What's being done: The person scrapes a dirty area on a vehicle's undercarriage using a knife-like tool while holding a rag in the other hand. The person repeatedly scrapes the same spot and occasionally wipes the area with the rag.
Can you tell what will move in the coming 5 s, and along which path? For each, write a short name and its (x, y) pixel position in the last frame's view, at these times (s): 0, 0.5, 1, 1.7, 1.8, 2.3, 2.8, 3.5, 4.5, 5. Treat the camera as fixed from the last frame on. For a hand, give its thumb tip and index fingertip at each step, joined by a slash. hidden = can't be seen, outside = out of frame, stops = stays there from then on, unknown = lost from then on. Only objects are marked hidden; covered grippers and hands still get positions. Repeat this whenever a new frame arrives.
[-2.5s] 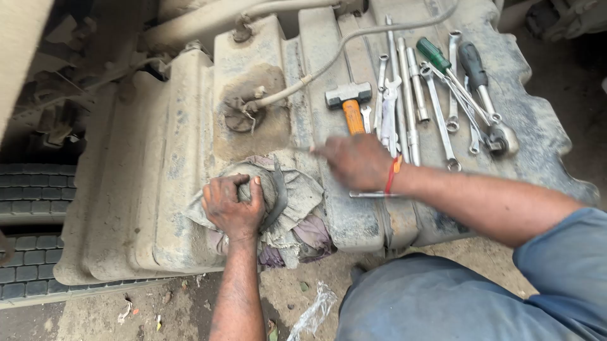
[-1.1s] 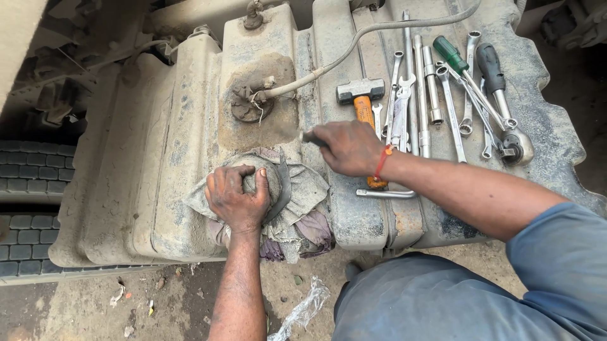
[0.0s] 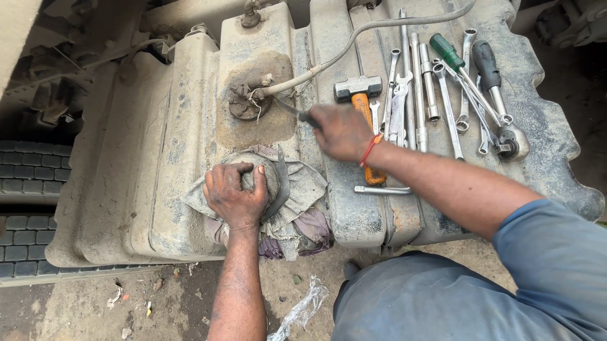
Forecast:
black-handled knife: (302, 116) (299, 122) (300, 120) (296, 122) (299, 126) (302, 117) (302, 99) (292, 120) (298, 110) (300, 120)
right hand: (315, 127)/(318, 125) (313, 131)/(305, 126) (317, 133)/(314, 129) (308, 138)/(309, 132) (312, 141)/(309, 134) (323, 125)/(311, 120) (323, 105)/(310, 102) (305, 123)/(299, 123) (312, 115)/(303, 112) (315, 127)/(307, 128)

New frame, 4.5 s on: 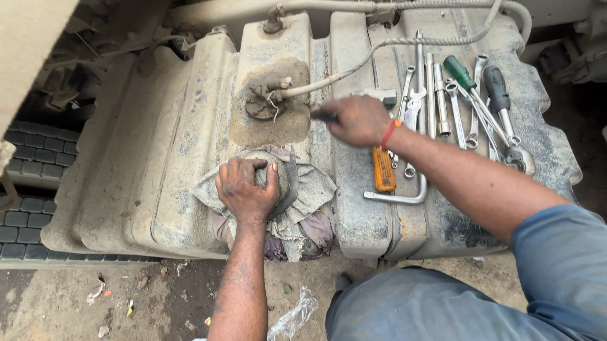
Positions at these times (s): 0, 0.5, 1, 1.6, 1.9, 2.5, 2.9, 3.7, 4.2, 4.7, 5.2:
black-handled knife: (314, 114) (314, 124) (317, 117) (302, 119) (288, 124) (269, 82) (266, 82) (259, 87) (233, 104) (225, 107) (239, 97)
left hand: (270, 162)/(260, 166) (268, 162)/(259, 166) (269, 163)/(261, 165) (270, 162)/(260, 164) (269, 165)/(258, 165) (268, 173)/(257, 168) (276, 185)/(258, 163) stops
right hand: (328, 119)/(318, 116) (329, 132)/(320, 132) (332, 129)/(326, 125) (324, 121)/(323, 105) (304, 104)/(307, 95) (284, 48)/(292, 46) (282, 56)/(291, 53) (274, 64)/(286, 59) (238, 103)/(245, 93) (229, 106)/(233, 95) (247, 90)/(255, 82)

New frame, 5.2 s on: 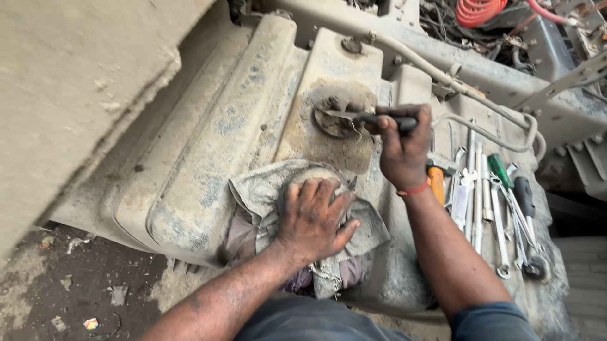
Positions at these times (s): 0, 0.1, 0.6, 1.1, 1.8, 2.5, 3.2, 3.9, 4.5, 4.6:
black-handled knife: (365, 118) (365, 121) (363, 127) (359, 125) (356, 126) (347, 103) (357, 104) (361, 108) (367, 113) (368, 112)
right hand: (384, 118)/(396, 115) (385, 117)/(397, 113) (374, 133)/(376, 126) (376, 131)/(389, 122) (379, 129)/(391, 122) (348, 112)/(349, 102) (405, 86)/(376, 104) (402, 103)/(375, 104) (407, 110)/(384, 112) (405, 104)/(383, 113)

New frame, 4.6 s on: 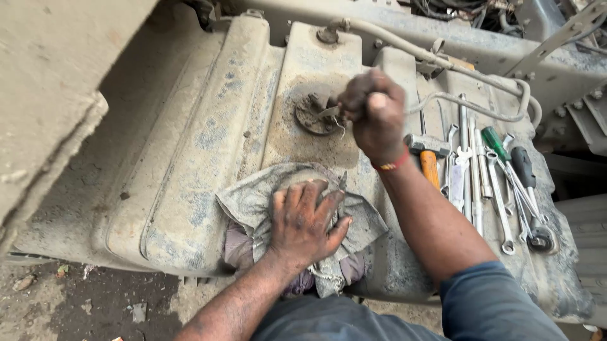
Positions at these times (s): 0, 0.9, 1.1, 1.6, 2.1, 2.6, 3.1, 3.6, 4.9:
black-handled knife: (341, 108) (330, 106) (331, 104) (327, 112) (345, 119) (352, 133) (353, 133) (352, 133) (358, 118)
left hand: (345, 220)/(336, 193) (346, 218)/(338, 191) (347, 219)/(338, 191) (348, 218)/(337, 190) (348, 218)/(337, 190) (347, 214)/(339, 188) (353, 218)/(347, 193) (353, 219)/(347, 194) (348, 195)/(323, 185)
right hand: (377, 95)/(360, 106) (360, 91)/(353, 99) (357, 106)/(350, 111) (359, 120)/(354, 123) (375, 125)/(362, 129) (373, 134)/(364, 133) (360, 137)/(362, 136) (356, 142)/(359, 141) (346, 128)/(353, 121)

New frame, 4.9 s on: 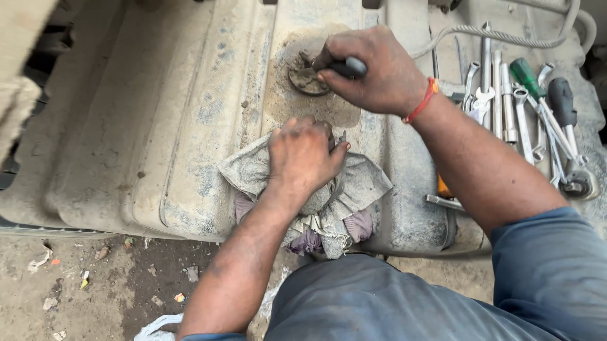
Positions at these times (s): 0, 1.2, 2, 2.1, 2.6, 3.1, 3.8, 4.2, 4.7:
black-handled knife: (332, 64) (315, 92) (332, 100) (340, 103) (340, 114) (336, 111) (362, 110) (340, 129) (355, 109)
left hand: (343, 151)/(318, 143) (332, 164)/(310, 139) (335, 161)/(310, 135) (336, 162)/(309, 132) (338, 164)/(308, 132) (333, 163)/(311, 137) stops
right hand: (320, 78)/(326, 69) (315, 101)/(311, 96) (330, 113)/(327, 105) (333, 112)/(327, 104) (334, 122)/(333, 114) (336, 122)/(334, 114) (368, 122)/(367, 115) (359, 149)/(353, 143) (352, 120)/(351, 112)

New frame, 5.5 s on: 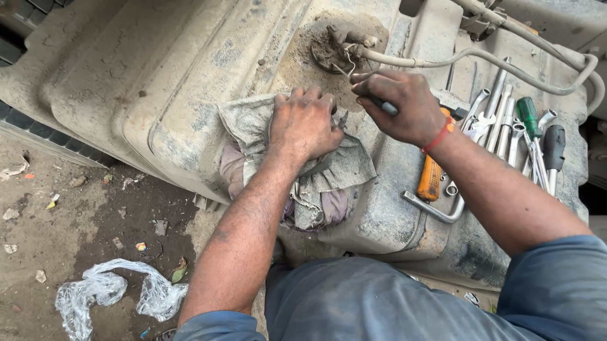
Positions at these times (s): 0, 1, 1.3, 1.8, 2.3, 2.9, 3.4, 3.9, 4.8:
black-handled knife: (360, 88) (372, 88) (366, 89) (366, 71) (351, 54) (354, 62) (363, 45) (363, 59) (364, 63)
right hand: (363, 100)/(365, 94) (366, 98)/(369, 92) (365, 101)/(366, 92) (357, 78)/(359, 71) (342, 63)/(342, 58) (346, 70)/(348, 61) (368, 49)/(370, 44) (357, 61)/(360, 58) (363, 70)/(366, 63)

